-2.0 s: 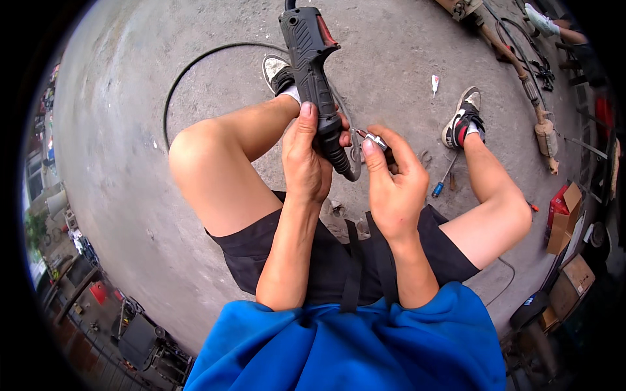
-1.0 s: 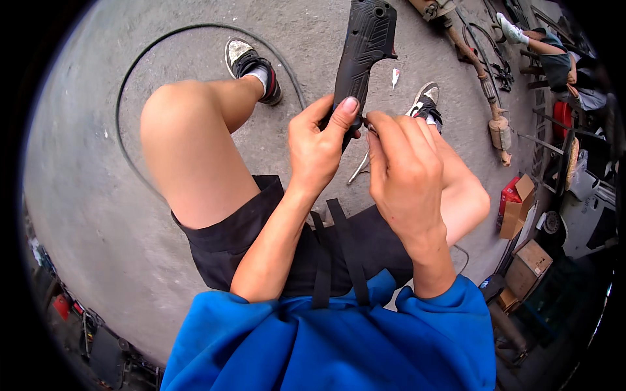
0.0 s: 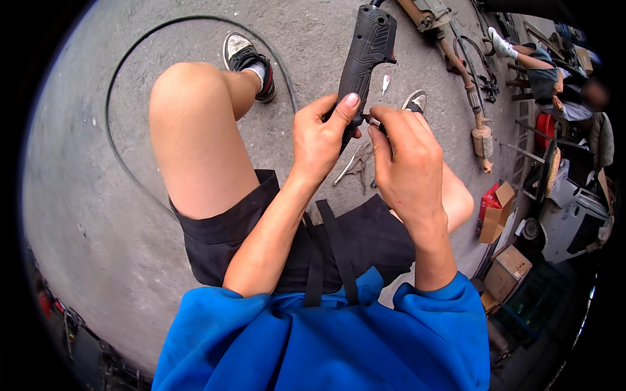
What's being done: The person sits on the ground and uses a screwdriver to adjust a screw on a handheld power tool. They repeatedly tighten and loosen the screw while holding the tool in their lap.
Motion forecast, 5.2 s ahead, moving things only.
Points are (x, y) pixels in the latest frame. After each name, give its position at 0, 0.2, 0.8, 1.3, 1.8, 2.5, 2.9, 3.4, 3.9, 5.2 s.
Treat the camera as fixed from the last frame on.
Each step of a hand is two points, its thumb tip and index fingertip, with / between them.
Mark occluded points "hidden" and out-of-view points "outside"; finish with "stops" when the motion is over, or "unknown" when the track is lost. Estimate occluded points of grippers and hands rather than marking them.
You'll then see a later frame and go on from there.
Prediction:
black welding torch with red trigger: (358, 72) (358, 73) (369, 72) (377, 73) (384, 74) (385, 77) (378, 72) (372, 75) (368, 68) (386, 84)
short screwdriver bit in chrome socket: (374, 121) (374, 123) (377, 127) (379, 130) (388, 125) (387, 127) (386, 127) (384, 125) hidden (390, 125)
left hand: (357, 95)/(359, 110) (359, 95)/(358, 113) (367, 102)/(356, 106) (375, 109)/(358, 106) (375, 111)/(359, 99) (380, 113)/(362, 102) (376, 106)/(356, 97) (372, 104)/(355, 97) (365, 98)/(354, 98) (381, 116)/(364, 109)
right hand: (379, 130)/(379, 114) (380, 135)/(376, 122) (376, 117)/(377, 131) (379, 139)/(385, 122) (396, 118)/(375, 140) (397, 120)/(381, 134) (383, 132)/(388, 114) (388, 111)/(372, 129) (385, 138)/(382, 115) (389, 127)/(376, 140)

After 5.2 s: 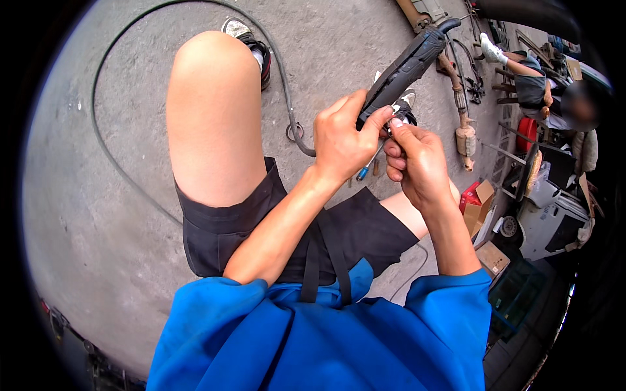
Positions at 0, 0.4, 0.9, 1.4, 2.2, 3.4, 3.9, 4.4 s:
black welding torch with red trigger: (395, 80) (394, 77) (394, 74) (382, 67) (379, 68) (385, 73) (336, 49) (309, 32)
short screwdriver bit in chrome socket: (394, 119) (399, 110) hidden hidden hidden hidden (409, 134) (369, 139)
left hand: (389, 110)/(372, 102) (391, 105)/(376, 98) (387, 102)/(373, 99) (380, 92)/(368, 98) (376, 96)/(366, 99) (380, 100)/(366, 102) (321, 62)/(349, 75) (285, 49)/(331, 56)
right hand: (394, 121)/(380, 132) (396, 136)/(399, 119) (390, 121)/(388, 126) (392, 132)/(390, 109) (383, 112)/(376, 129) (383, 113)/(383, 127) (411, 140)/(400, 142) (362, 138)/(360, 132)

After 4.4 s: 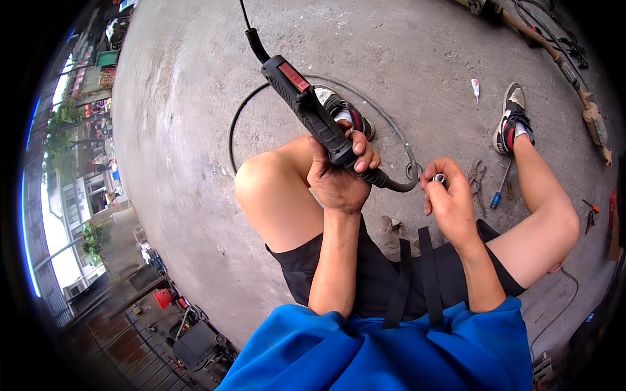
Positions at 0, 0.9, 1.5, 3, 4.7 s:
black welding torch with red trigger: (315, 115) (333, 145) (356, 134) (394, 124) (431, 53)
left hand: (306, 138)/(348, 122) (285, 123)/(328, 102) (338, 118)/(365, 92) (385, 76)/(388, 78) (444, 43)/(454, 74)
right hand: (427, 181)/(427, 174) (384, 201)/(394, 188) (395, 196)/(399, 185) (439, 149)/(432, 139) (416, 111)/(423, 108)

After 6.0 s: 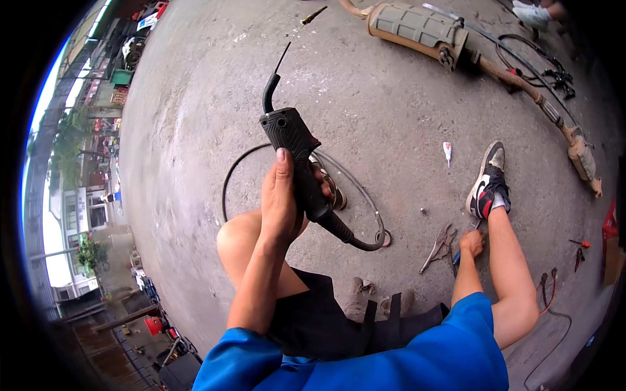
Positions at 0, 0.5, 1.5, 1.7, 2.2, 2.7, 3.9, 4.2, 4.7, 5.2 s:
black welding torch with red trigger: (301, 168) (231, 230) (297, 250) (296, 251) (304, 253) (313, 257) (304, 253) (302, 254) (307, 258) (298, 254)
long blue-handled flat screwdriver: (467, 242) (404, 281) (363, 267) (358, 268) (354, 278) (349, 268) (351, 270) (346, 269) (359, 287) (347, 303)
left hand: (284, 150)/(313, 156) (205, 218)/(233, 218) (277, 236)/(304, 243) (275, 237)/(304, 243) (281, 238)/(315, 249) (290, 240)/(325, 252) (278, 236)/(314, 247) (277, 236)/(315, 252) (283, 238)/(323, 257) (273, 235)/(302, 247)
right hand: (469, 231)/(479, 233) (420, 264)/(404, 275) (301, 302)/(275, 262) (293, 302)/(271, 262) (288, 304)/(274, 264) (301, 290)/(294, 267) (316, 272)/(308, 265) (312, 270)/(306, 264) (319, 276)/(315, 269) (311, 284)/(302, 272)

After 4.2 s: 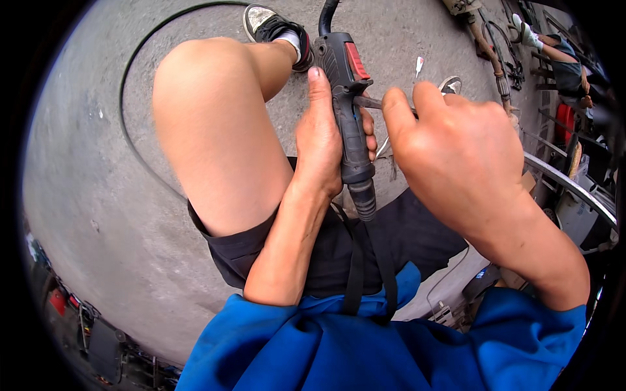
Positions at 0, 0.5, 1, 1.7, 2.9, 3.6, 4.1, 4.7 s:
black welding torch with red trigger: (346, 106) (352, 113) (333, 105) (342, 105) (372, 96) (390, 96) (381, 89) (388, 105)
long blue-handled flat screwdriver: (479, 132) (496, 155) (495, 172) (494, 170) (429, 97) (435, 106) (436, 116) (429, 139)
left hand: (306, 68)/(362, 106) (323, 73)/(368, 118) (286, 67)/(347, 95) (298, 67)/(357, 94) (340, 54)/(389, 76) (373, 50)/(404, 80) (368, 43)/(389, 71) (389, 68)/(395, 91)
right hand: (419, 126)/(417, 115) (408, 139)/(412, 125) (442, 146)/(430, 124) (410, 136)/(417, 125) (368, 95)/(392, 100) (393, 87)/(405, 106) (408, 73)/(398, 90) (422, 116)/(417, 110)

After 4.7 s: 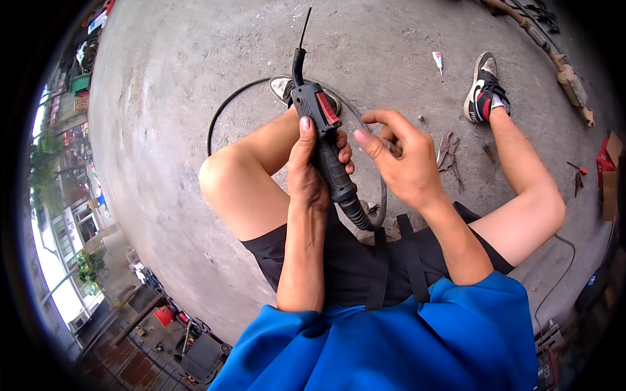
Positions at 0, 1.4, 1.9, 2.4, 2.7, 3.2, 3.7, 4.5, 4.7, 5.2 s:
black welding torch with red trigger: (324, 142) (337, 133) (304, 91) (323, 70) (334, 75) (382, 76) (405, 95) (423, 90) stops
long blue-handled flat screwdriver: (394, 150) (412, 153) (427, 145) (420, 161) stops
left hand: (298, 120)/(334, 124) (319, 110)/(344, 112) (288, 72)/(317, 66) (309, 47)/(329, 53) (321, 50)/(339, 59) (376, 46)/(383, 60) (408, 68)/(415, 79) (390, 50)/(435, 79) (385, 51)/(433, 77) (395, 51)/(438, 77)
right hand: (358, 135)/(369, 127) (388, 113)/(392, 125) (416, 125)/(423, 137) (449, 120)/(452, 122) (453, 109)/(456, 113) (442, 87)/(442, 91) (424, 89)/(426, 91) (435, 92)/(440, 94) (437, 92)/(438, 98) (442, 90)/(441, 98)

